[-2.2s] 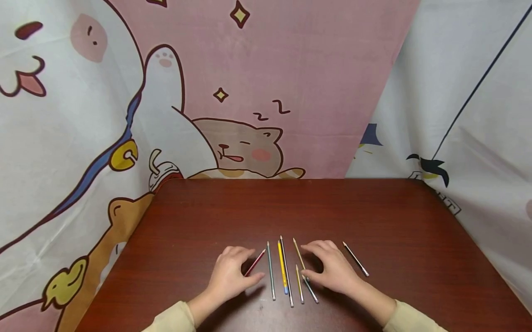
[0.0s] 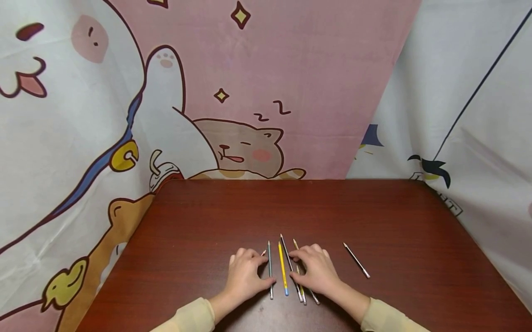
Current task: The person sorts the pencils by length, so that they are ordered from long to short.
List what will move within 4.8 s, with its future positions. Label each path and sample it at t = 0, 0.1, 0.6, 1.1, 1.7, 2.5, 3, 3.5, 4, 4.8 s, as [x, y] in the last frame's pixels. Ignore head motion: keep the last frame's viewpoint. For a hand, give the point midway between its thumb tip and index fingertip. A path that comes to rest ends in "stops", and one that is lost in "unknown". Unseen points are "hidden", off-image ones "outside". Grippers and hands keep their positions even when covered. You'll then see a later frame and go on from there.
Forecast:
long black pencil: [291, 267] [292, 266] [293, 262] [294, 263] [294, 262] [295, 255] [293, 252] [283, 244] [270, 236] [255, 223]
long teal pencil: [270, 270] [270, 269] [267, 265] [265, 263] [265, 262] [265, 255] [261, 250] [250, 242] [231, 237] [221, 238]
short yellow pencil: [301, 287] [303, 287] [307, 287] [311, 288] [312, 285] [314, 282] [314, 282] [314, 282] hidden hidden
left hand: [277, 271] [276, 270] [274, 269] [272, 267] [269, 266] [265, 266] [264, 257] [253, 249] [236, 244] [225, 245]
right hand: [296, 266] [297, 265] [297, 261] [298, 261] [299, 260] [302, 258] [300, 252] [289, 244] [275, 237] [260, 223]

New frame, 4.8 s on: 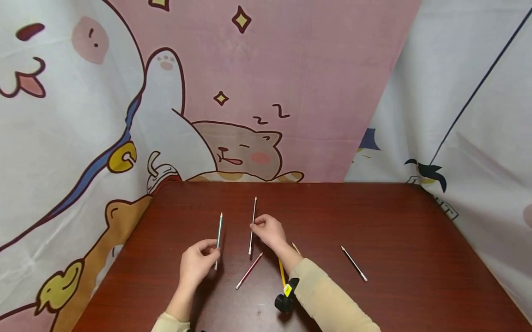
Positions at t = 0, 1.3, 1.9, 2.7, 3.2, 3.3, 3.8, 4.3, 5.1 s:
long teal pencil: [219, 241] [208, 240] [207, 242] [213, 241] [218, 241] [220, 240] [233, 236] [246, 230] [256, 224]
left hand: [223, 248] [212, 247] [212, 249] [217, 248] [223, 247] [224, 247] [237, 242] [250, 236] [261, 229]
right hand: [258, 225] [255, 222] [254, 223] [254, 223] [261, 226] [262, 227] [269, 227] [280, 232] [296, 237]

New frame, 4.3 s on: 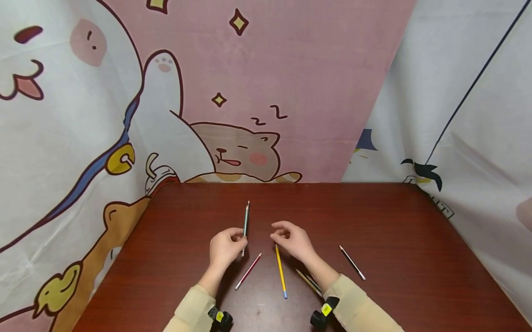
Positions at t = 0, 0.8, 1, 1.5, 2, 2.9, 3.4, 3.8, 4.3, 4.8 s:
long teal pencil: [245, 231] [254, 224] stops
left hand: [249, 237] [259, 229] [260, 229] [261, 229] [262, 229] [263, 228] [261, 231] [261, 238] [267, 244] [283, 261]
right hand: [279, 233] [294, 237] [295, 237] [296, 238] [295, 241] [294, 253] [298, 254] [304, 253] [309, 254] [310, 256]

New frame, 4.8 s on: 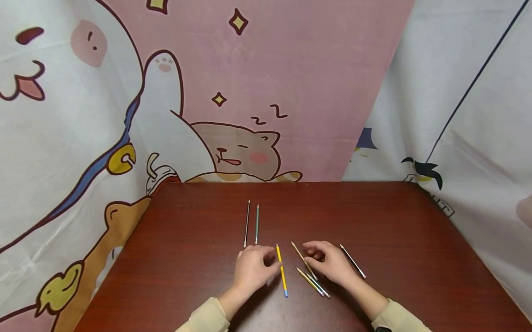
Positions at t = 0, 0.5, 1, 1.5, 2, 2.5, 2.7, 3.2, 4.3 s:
yellow pencil with blue end: [282, 270] [282, 270] [281, 270] [280, 269] [278, 266] [278, 266] [278, 266] [278, 265] [273, 255]
tan wooden pencil: [304, 261] [304, 261] [305, 260] [306, 260] [306, 256] [306, 257] [306, 256] [307, 256] [310, 252]

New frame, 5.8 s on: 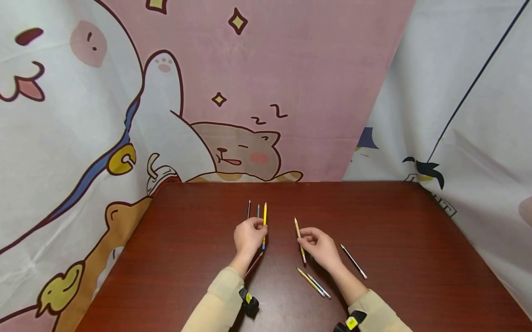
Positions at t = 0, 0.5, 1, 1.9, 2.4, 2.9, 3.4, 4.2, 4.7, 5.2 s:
yellow pencil with blue end: [264, 226] [266, 226] [268, 225] [284, 227] [281, 227] [273, 227] [270, 226] stops
tan wooden pencil: [300, 241] [299, 240] [300, 240] [300, 239] [303, 240] [299, 237] [294, 234] [283, 228] stops
left hand: [271, 225] [273, 223] [275, 224] [285, 225] [290, 226] [281, 228] [277, 228] stops
right hand: [305, 239] [304, 239] [305, 239] [305, 238] [308, 238] [305, 236] [299, 232] [289, 225] stops

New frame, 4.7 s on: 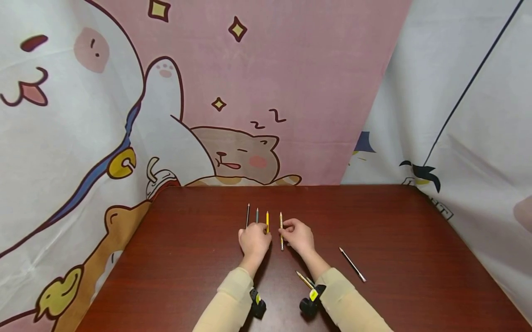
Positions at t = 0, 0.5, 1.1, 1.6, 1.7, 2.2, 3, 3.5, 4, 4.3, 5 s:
left hand: [274, 231] [275, 229] [263, 226] [257, 230] [256, 230] [254, 238] [247, 251] [251, 258] [255, 263] [256, 266] [256, 268]
right hand: [287, 228] [286, 229] [285, 229] [284, 229] [285, 229] [286, 229] [297, 239] [306, 249] [320, 253] [333, 254] [352, 252]

